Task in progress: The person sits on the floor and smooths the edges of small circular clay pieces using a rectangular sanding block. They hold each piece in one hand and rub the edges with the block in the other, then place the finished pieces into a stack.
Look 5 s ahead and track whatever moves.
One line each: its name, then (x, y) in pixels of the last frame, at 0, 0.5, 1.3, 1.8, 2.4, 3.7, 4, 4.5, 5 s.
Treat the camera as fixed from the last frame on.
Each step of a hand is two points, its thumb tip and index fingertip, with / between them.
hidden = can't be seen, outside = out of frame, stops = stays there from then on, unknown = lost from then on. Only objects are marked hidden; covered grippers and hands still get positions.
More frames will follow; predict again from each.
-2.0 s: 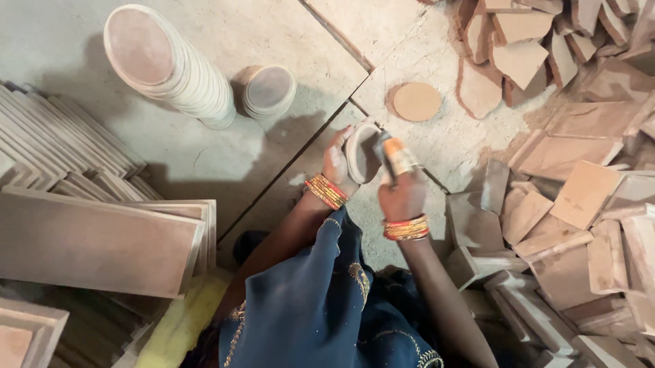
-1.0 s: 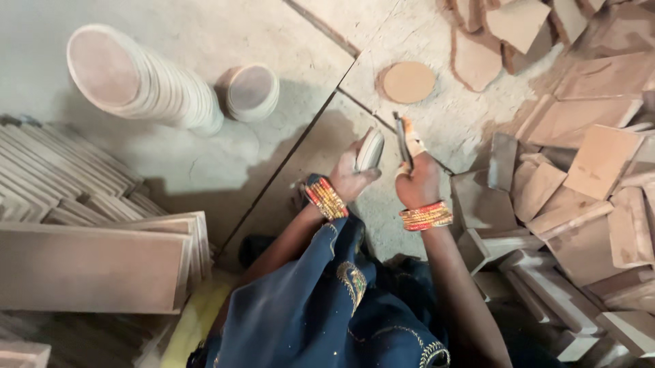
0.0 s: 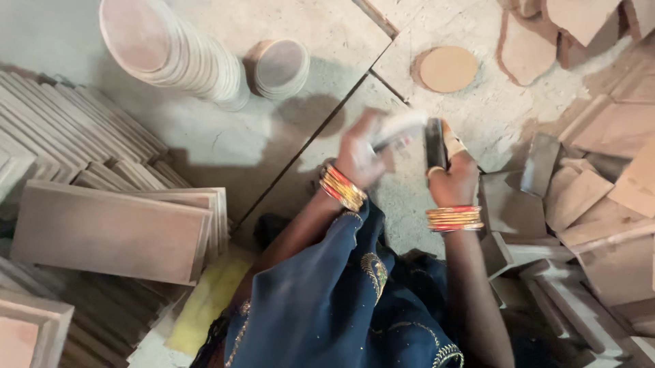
blue-gray sanding block: (435, 145) (436, 181) (437, 180) (447, 183) (405, 141) (406, 170) (419, 148) (411, 144) (415, 139)
pale oval clay piece: (398, 129) (289, 54) (271, 58) stops
tan oval clay piece: (448, 68) (448, 68) (448, 68) (464, 60) (392, 138) (402, 150) (398, 149) stops
left hand: (403, 141)/(388, 117) (288, 40)/(268, 26) (355, 73)/outside (474, 71)/(481, 35) (395, 147)/(399, 109) (398, 170)/(392, 94) (403, 174)/(392, 93) stops
right hand: (434, 173)/(437, 156) (444, 192)/(443, 165) (438, 177)/(433, 166) (448, 184)/(447, 167) (404, 165)/(406, 152) (384, 207)/(390, 193) (402, 160)/(415, 133) (398, 154)/(412, 124) (403, 152)/(416, 120)

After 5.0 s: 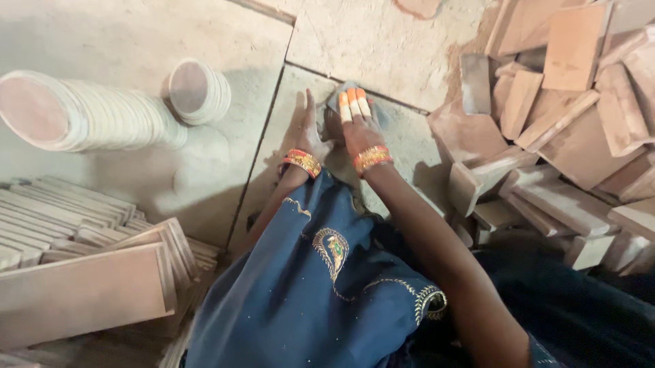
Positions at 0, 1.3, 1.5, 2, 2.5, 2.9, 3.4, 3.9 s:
right hand: (346, 119)/(343, 85) (344, 131)/(343, 100) (342, 118)/(341, 86) (340, 118)/(340, 84) (338, 120)/(339, 88) (336, 123)/(336, 91) (339, 127)/(340, 99) (345, 125)/(344, 105)

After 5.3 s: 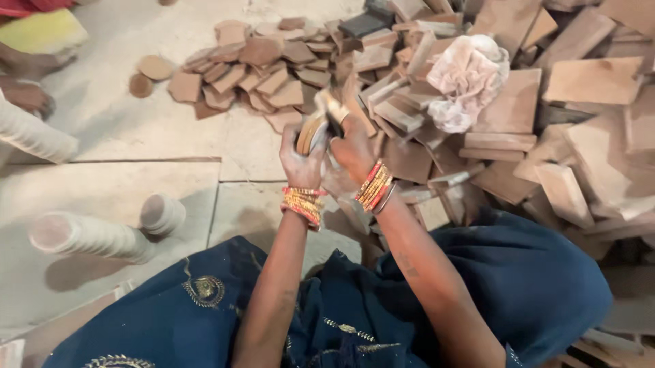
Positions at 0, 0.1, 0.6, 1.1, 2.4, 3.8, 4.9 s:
blue-gray sanding block: (333, 116) (325, 136) (304, 127) (308, 126) (318, 145) (274, 149) (308, 145)
tan oval clay piece: (312, 134) (307, 150) (281, 143) (282, 143) (287, 137) (258, 146) (276, 148)
left hand: (328, 133)/(312, 125) (321, 147)/(308, 141) (295, 144)/(278, 134) (293, 142)/(282, 129) (305, 132)/(291, 126) (240, 138)/(270, 117) (241, 138)/(262, 111)
right hand: (334, 138)/(327, 116) (333, 160)/(324, 133) (309, 143)/(295, 121) (309, 146)/(289, 109) (314, 157)/(310, 125) (285, 171)/(270, 132) (324, 184)/(314, 168)

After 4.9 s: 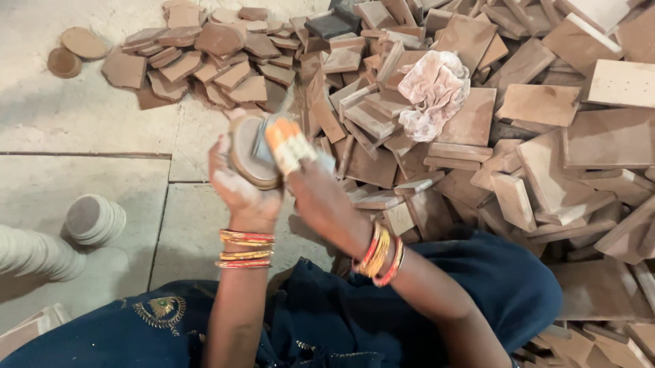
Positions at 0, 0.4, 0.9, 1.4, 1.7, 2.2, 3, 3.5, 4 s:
blue-gray sanding block: (287, 149) (294, 145) (292, 148) (290, 139) (287, 139) (286, 144) (274, 171) (267, 174) (259, 169)
tan oval clay piece: (254, 151) (269, 154) (266, 152) (258, 152) (253, 154) (250, 153) (223, 145) (244, 138) (237, 140)
left hand: (214, 139)/(239, 110) (231, 142)/(253, 116) (233, 129)/(252, 113) (212, 143)/(243, 114) (214, 150)/(238, 119) (213, 148)/(243, 115) (185, 144)/(205, 117) (203, 138)/(240, 117) (202, 138)/(228, 114)
right hand: (302, 191)/(291, 174) (309, 180)/(302, 167) (307, 188)/(297, 168) (309, 190)/(309, 181) (307, 192)/(305, 182) (307, 194)/(298, 174) (294, 218)/(275, 184) (289, 217)/(269, 187) (288, 211)/(277, 190)

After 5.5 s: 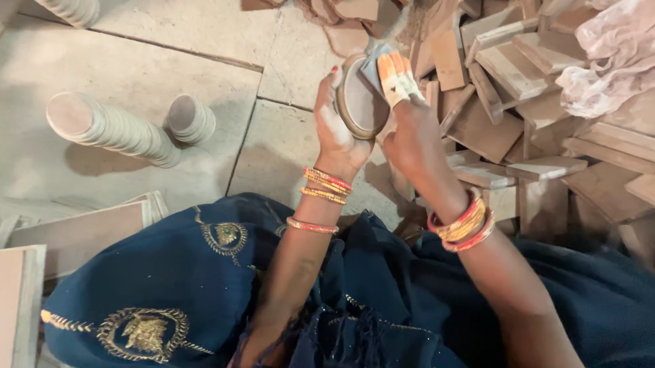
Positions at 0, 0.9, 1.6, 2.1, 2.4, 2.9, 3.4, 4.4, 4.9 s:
blue-gray sanding block: (384, 72) (371, 90) (400, 80) (405, 67) (399, 88) (412, 80) (411, 96) (415, 87) (413, 88)
tan oval clay piece: (361, 96) (336, 91) (357, 77) (375, 95) (363, 90) (388, 95) (387, 101) (387, 92) (386, 93)
left hand: (329, 73)/(357, 58) (298, 82)/(331, 53) (378, 91)/(368, 63) (383, 95)/(385, 71) (383, 95)/(381, 81) (392, 106)/(395, 78) (400, 106)/(396, 77) (399, 98)/(392, 72) (400, 98)/(393, 75)
right hand: (396, 134)/(392, 123) (377, 145)/(380, 132) (409, 117)/(401, 86) (413, 117)/(409, 58) (404, 130)/(394, 85) (415, 124)/(416, 96) (409, 128)/(403, 96) (417, 120)/(417, 98) (412, 121)/(415, 103)

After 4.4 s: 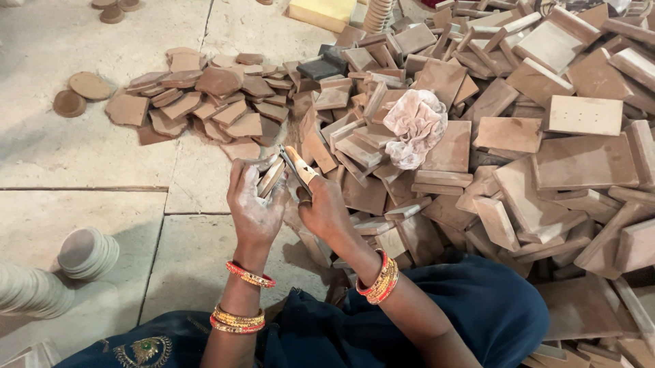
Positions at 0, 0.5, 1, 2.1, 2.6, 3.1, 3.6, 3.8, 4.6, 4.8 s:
right hand: (305, 194)/(300, 179) (301, 196)/(300, 182) (300, 195)/(299, 183) (299, 194)/(305, 193) (295, 193)/(298, 186) stops

